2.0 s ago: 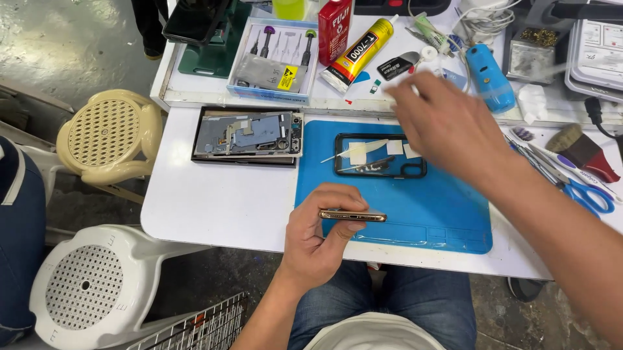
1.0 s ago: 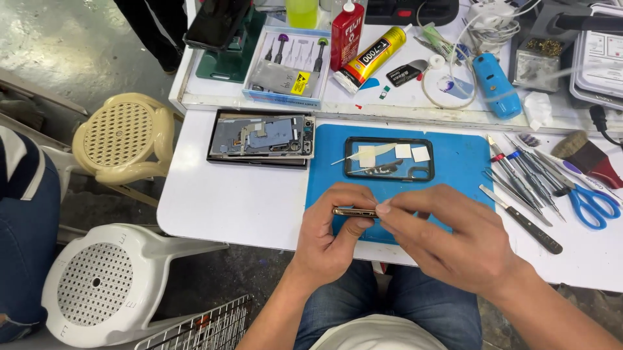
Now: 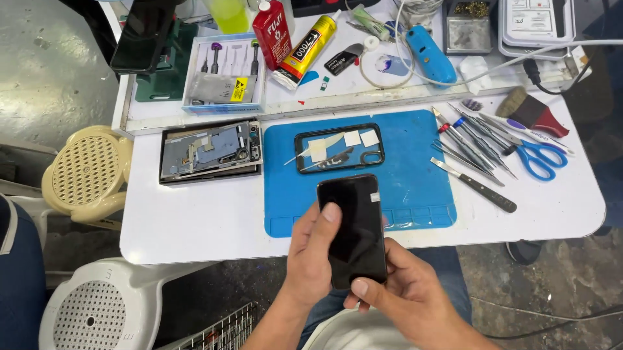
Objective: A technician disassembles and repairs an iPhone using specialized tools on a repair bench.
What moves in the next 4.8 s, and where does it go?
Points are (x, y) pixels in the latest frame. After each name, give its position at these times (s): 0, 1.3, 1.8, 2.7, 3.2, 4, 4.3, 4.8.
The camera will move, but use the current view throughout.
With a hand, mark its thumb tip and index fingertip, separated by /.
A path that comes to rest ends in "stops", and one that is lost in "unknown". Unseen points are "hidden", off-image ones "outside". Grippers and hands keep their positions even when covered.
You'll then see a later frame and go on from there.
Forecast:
black iPhone with gold frame: (352, 231) (392, 239) (363, 188) (345, 183) stops
black-handled metal blade tool: (475, 186) (475, 186) (452, 174) (354, 195) (351, 192) (347, 191) stops
left hand: (332, 208)/(363, 202) (416, 237)/(396, 166) (373, 193)/(331, 163) (356, 194)/(325, 168) (359, 192)/(325, 170) (358, 192)/(324, 173) stops
right hand: (357, 282)/(352, 257) (411, 248)/(414, 188) (458, 182)/(457, 168) (371, 208)/(358, 195) (369, 205)/(357, 192) (372, 205)/(354, 192) (368, 205)/(352, 192) (368, 202)/(352, 189)

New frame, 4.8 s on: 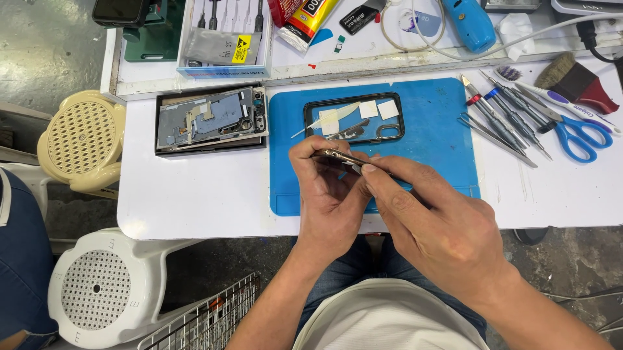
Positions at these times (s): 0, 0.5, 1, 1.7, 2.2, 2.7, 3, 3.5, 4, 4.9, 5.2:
black-handled metal blade tool: (360, 171) (358, 171) (356, 171) (351, 169) (362, 173) (358, 175) (352, 174) (347, 170) stops
right hand: (387, 186)/(369, 171) (387, 186)/(366, 171) (388, 183)/(364, 170) (388, 174)/(359, 167) (387, 192)/(374, 174) (394, 189)/(368, 176) (394, 181)/(365, 174) (389, 178)/(360, 170) (389, 171)/(357, 169) (376, 181)/(368, 169) (380, 178)/(363, 167)

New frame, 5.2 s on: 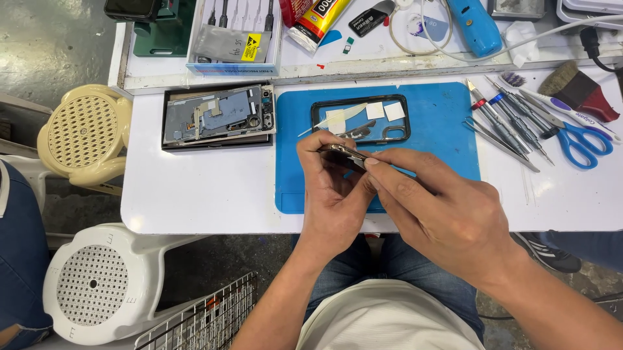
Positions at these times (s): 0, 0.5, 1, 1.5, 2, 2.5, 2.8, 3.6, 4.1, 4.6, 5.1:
black iPhone with gold frame: (358, 158) (362, 161) (365, 165) (367, 164) (367, 165) (364, 163) (373, 166) (405, 163) (422, 156) (380, 104) (333, 31)
black-handled metal blade tool: (362, 164) (366, 168) (377, 171) (375, 170) (372, 171) (367, 167) (386, 167) (481, 166) (531, 165) stops
left hand: (376, 171)/(342, 147) (383, 178)/(353, 148) (385, 179)/(353, 148) (382, 177)/(352, 148) (382, 178)/(351, 151) (379, 176)/(350, 149) (386, 179)/(353, 152) (387, 162)/(375, 140) (399, 139)/(392, 123) (378, 58)/(402, 53) outside
right hand: (388, 176)/(372, 165) (404, 182)/(377, 168) (394, 185)/(388, 170) (393, 186)/(385, 170) (394, 190)/(383, 172) (392, 183)/(377, 167) (398, 177)/(391, 161) (519, 148)/(515, 148) (417, 208)/(425, 156) (432, 193)/(412, 185) (395, 29)/(383, 21)

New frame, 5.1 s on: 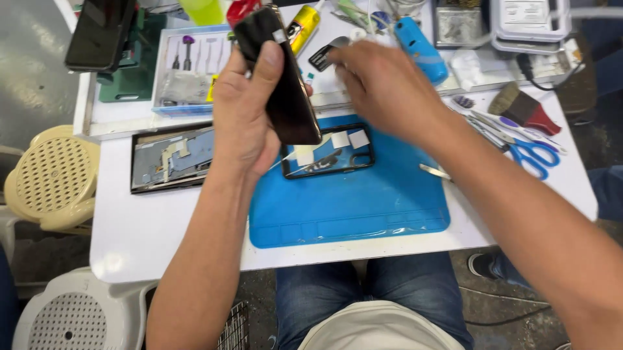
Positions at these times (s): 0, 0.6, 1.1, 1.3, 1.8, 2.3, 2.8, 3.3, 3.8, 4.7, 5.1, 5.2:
black iPhone with gold frame: (279, 80) (288, 93) (314, 97) (319, 102) (326, 99) (325, 101) (324, 103) (324, 101) (325, 100) (327, 105) stops
black curved pry card: (326, 54) (323, 38) (405, 32) (396, 80) (391, 90) (388, 97) (389, 100) (391, 98) (387, 101) (395, 94) stops
left hand: (274, 53)/(281, 38) (275, 60)/(290, 39) (304, 78)/(308, 51) (312, 86)/(313, 60) (326, 82)/(321, 47) (330, 86)/(320, 55) (334, 89)/(323, 60) (336, 87)/(323, 57) (334, 85)/(323, 58) (340, 89)/(328, 60) (343, 90)/(331, 57) (342, 90)/(331, 55)
right hand: (343, 69)/(332, 61) (332, 40)/(323, 29) (382, 47)/(385, 51) (368, 76)/(384, 74) (361, 86)/(366, 72) (359, 84)/(359, 80) (359, 82)/(360, 76) (364, 83)/(363, 77) (361, 84)/(361, 77) (368, 78)/(366, 76) stops

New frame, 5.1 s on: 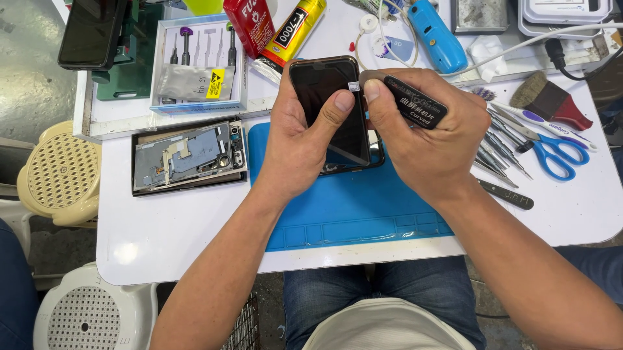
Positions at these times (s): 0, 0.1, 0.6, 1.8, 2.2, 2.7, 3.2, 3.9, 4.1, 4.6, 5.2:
black iPhone with gold frame: (331, 112) (330, 113) (327, 112) (323, 121) (275, 109) (262, 92) (283, 103) (248, 92) (237, 93) (231, 96) (231, 97)
black curved pry card: (407, 99) (407, 98) (401, 105) (403, 2) outside (325, 34) stops
long strip of beige tape: hidden hidden hidden hidden hidden (331, 132) (331, 132) (331, 132) (296, 164) (306, 158) (312, 153)
left hand: (346, 95)/(334, 57) (345, 95)/(334, 55) (337, 91)/(330, 57) (317, 92)/(328, 73) (242, 53)/(273, 60) (243, 60)/(281, 50) (216, 51)/(306, 26) (177, 53)/(261, 36) (165, 56)/(250, 37) (156, 57)/(242, 39) (153, 60)/(240, 35)
right hand: (373, 82)/(375, 79) (374, 82)/(375, 78) (367, 86)/(361, 85) (388, 26)/outside (365, 5)/outside (341, 21)/(323, 6) (368, 80)/(352, 75) (343, 123)/(334, 113) (335, 157)/(305, 156) (354, 133)/(327, 141) (341, 136)/(321, 138)

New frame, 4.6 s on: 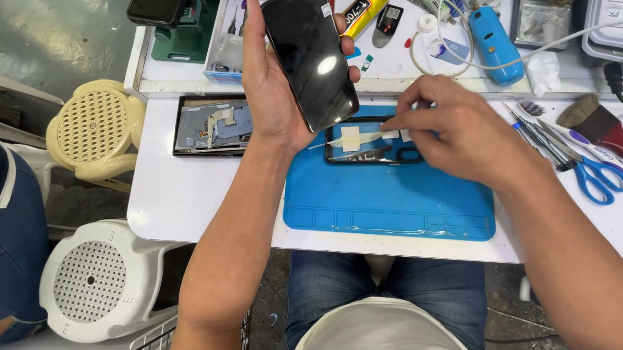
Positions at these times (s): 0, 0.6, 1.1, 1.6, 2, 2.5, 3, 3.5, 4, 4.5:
long strip of beige tape: (360, 138) (366, 135) (355, 136) (355, 139) (357, 138) (355, 137) (371, 130) (376, 126) stops
right hand: (408, 121)/(380, 126) (394, 123)/(373, 122) (353, 141)/(351, 129) (368, 137)/(373, 128) (377, 127)/(385, 129) (373, 128)/(380, 130) (402, 118)/(403, 114) (403, 139)/(398, 126) (393, 151)/(383, 140) (399, 147)/(391, 136)

